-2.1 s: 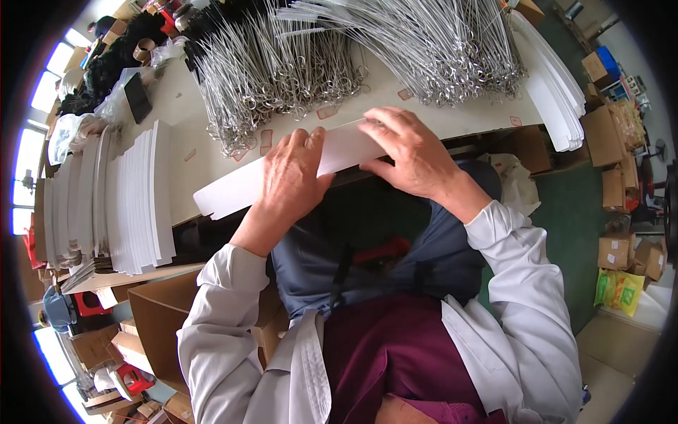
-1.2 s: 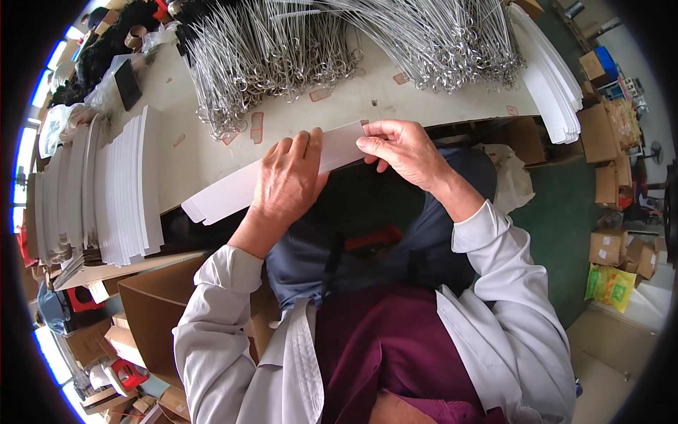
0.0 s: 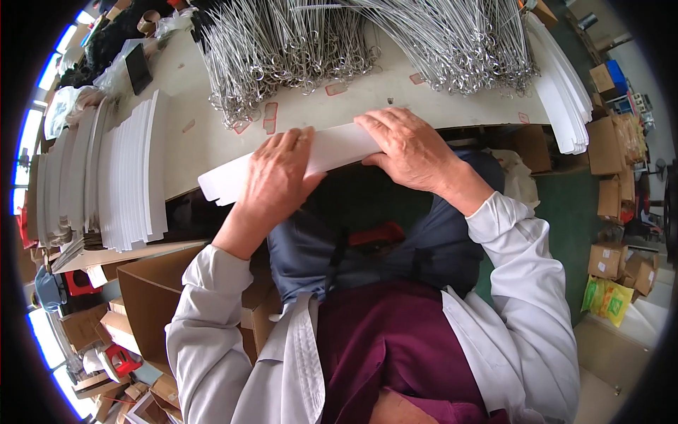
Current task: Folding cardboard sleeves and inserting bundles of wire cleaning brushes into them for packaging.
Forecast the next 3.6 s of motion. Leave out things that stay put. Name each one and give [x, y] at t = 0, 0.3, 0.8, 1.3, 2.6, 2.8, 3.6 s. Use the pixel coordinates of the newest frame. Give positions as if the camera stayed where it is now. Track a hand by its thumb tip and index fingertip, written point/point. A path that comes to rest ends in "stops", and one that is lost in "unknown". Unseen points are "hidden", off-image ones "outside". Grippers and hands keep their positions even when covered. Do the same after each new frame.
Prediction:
long white cardboard sleeve: [309, 154] [308, 157] [298, 128] [303, 134] [299, 199] [304, 195] [312, 235]
left hand: [321, 176]/[315, 131] [318, 178]/[309, 134] [300, 146]/[285, 113] [312, 153]/[290, 120] [319, 210]/[308, 170] [328, 204]/[308, 176] [350, 218]/[333, 170]
right hand: [365, 161]/[358, 123] [350, 162]/[342, 126] [350, 130]/[337, 100] [349, 150]/[338, 110] [358, 169]/[345, 148] [363, 171]/[363, 137] [353, 190]/[354, 191]

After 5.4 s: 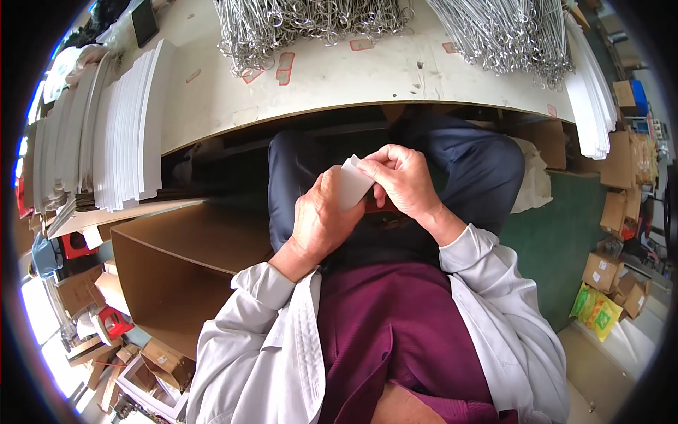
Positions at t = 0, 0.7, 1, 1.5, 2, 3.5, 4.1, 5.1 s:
long white cardboard sleeve: [337, 199] [339, 200] [338, 198] [337, 201] [333, 203] [183, 94] stops
left hand: [359, 197]/[342, 176] [359, 201]/[342, 171] [360, 199]/[339, 167] [356, 203]/[335, 172] [353, 202]/[332, 175] [282, 33]/[268, 26] [266, 17]/[261, 16] [203, 71]/[192, 73]
right hand: [361, 164]/[364, 167] [359, 162]/[369, 170] [357, 173]/[355, 161] [347, 191]/[350, 164] [344, 193]/[344, 167] [383, 78]/[381, 70] [355, 41]/[352, 25] [286, 13]/outside

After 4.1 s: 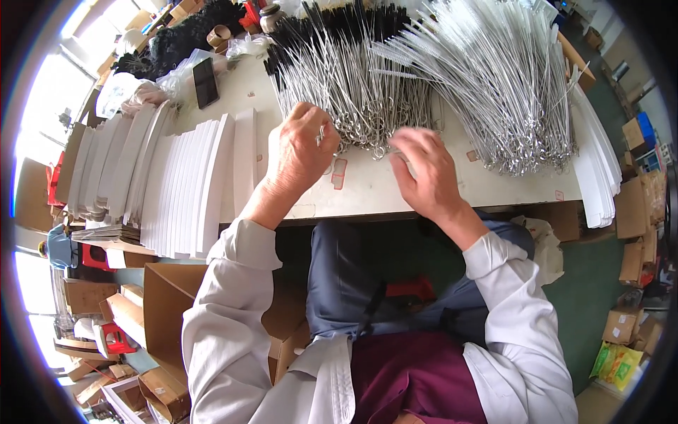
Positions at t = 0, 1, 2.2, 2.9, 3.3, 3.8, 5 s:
set of black-bristled wire brushes: [324, 95] [307, 111] [414, 207] [475, 202] [475, 208] [474, 203] [546, 192]
left hand: [327, 124]/[324, 123] [283, 177]/[276, 179] [260, 224]/[257, 231] [371, 242]/[381, 241] [372, 237]/[385, 252] [405, 257]/[402, 275] [490, 168]/[480, 169]
right hand: [398, 156]/[396, 141] [340, 117]/[346, 88] [429, 205]/[388, 180] [492, 184]/[468, 179] [496, 190]/[469, 185] [475, 199]/[446, 196] [547, 194]/[527, 185]

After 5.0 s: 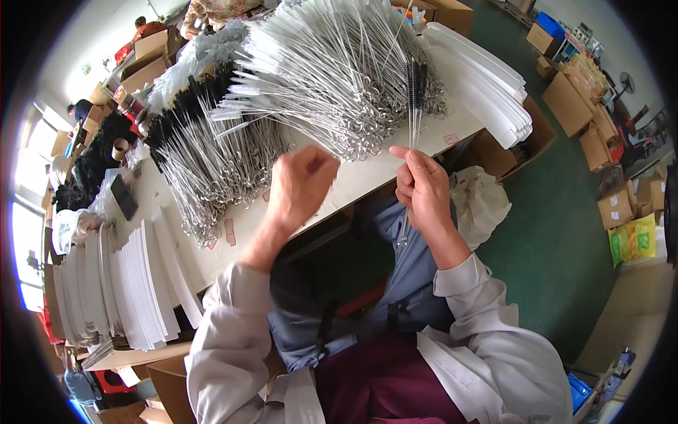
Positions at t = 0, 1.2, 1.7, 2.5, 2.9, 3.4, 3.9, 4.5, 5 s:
set of black-bristled wire brushes: [412, 148] [412, 117] [347, 76] [348, 76] [353, 60] [357, 60] [354, 62] [370, 63] [358, 47]
set of white-bristled wire brushes: hidden [315, 88] [294, 91] [244, 78] [260, 28] [217, 2] [151, 38] [168, 166] [167, 152]
left hand: [334, 165]/[330, 169] [338, 101]/[332, 102] [329, 109]/[325, 107] [288, 89]/[286, 97] [211, 48]/[223, 51] [134, 13]/[142, 15] unknown
right hand: [412, 150]/[391, 153] [409, 117]/[391, 126] [337, 84]/[347, 85] [342, 76]/[351, 80] [345, 66]/[356, 80] [340, 67]/[353, 78] [339, 72]/[354, 78] [358, 53]/[356, 58] [344, 42]/[343, 47]

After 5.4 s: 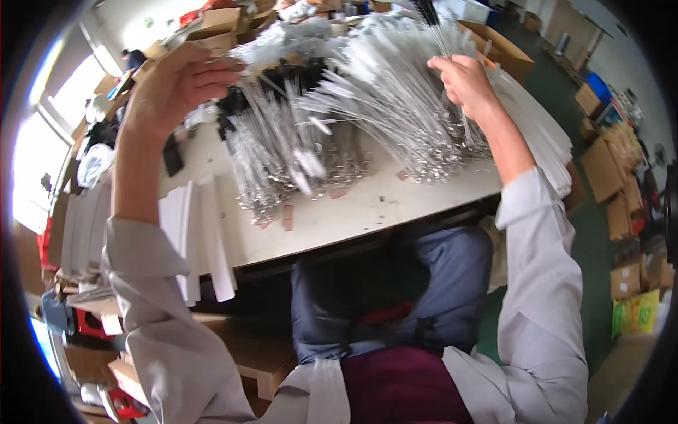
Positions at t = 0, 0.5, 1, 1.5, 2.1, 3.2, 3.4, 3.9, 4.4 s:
set of black-bristled wire brushes: [450, 64] [303, 78] [293, 84] [301, 80] [437, 62] [484, 77] [492, 78] [364, 149] [321, 187]
set of white-bristled wire brushes: [275, 119] [286, 129] [285, 135] [278, 143] [256, 120] [216, 180] [222, 178] [301, 220] [305, 217]
set of white-bristled wire brushes: hidden [299, 139] [299, 150] [296, 150] [358, 110] [428, 96] [422, 101] stops
left hand: [197, 48]/[212, 55] [216, 52]/[235, 61] [208, 63]/[227, 73] [199, 72]/[219, 77] [136, 97]/[161, 87] [139, 134]/[142, 141] [145, 130]/[149, 135] [240, 144]/[235, 150] [265, 163]/[257, 172]
right hand: [428, 61]/[428, 68] [274, 101]/[283, 102] [268, 101]/[268, 108] [278, 91]/[278, 98] [416, 50]/[415, 58] [469, 65]/[470, 72] [476, 66]/[477, 76] [352, 134]/[347, 161] [319, 193]/[315, 218]

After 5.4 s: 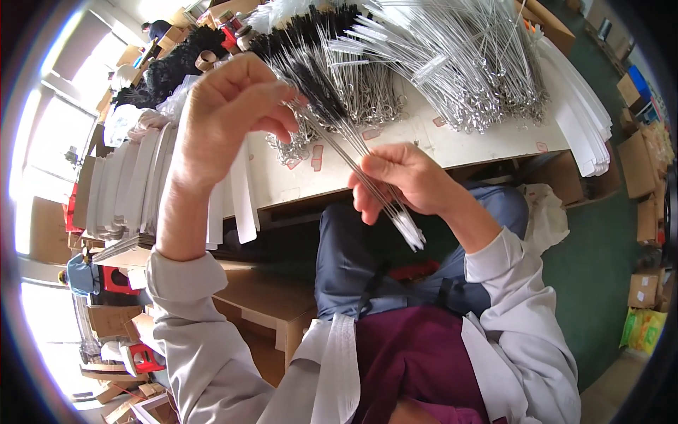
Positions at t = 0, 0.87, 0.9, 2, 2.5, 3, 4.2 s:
long white cardboard sleeve: [242, 185] [242, 185] [242, 185] [218, 180] [221, 183] [227, 191] [277, 194]
set of black-bristled wire brushes: [360, 146] [378, 189] [379, 188] [351, 242] [357, 239] [349, 231] [365, 216]
set of white-bristled wire brushes: [355, 167] [375, 191] [377, 192] [354, 245] [362, 243] [358, 235] [371, 220]
left hand: [278, 83]/[279, 95] [299, 183]/[293, 172] [288, 183]/[277, 174] [245, 179]/[256, 171] [256, 185]/[268, 175] [262, 189]/[277, 186] [325, 203]/[353, 198]
right hand: [365, 156]/[354, 183] [381, 192]/[378, 210] [383, 192]/[380, 210] [355, 242]/[364, 263] [362, 240]/[372, 266] [358, 230]/[368, 257] [349, 229]/[361, 225]

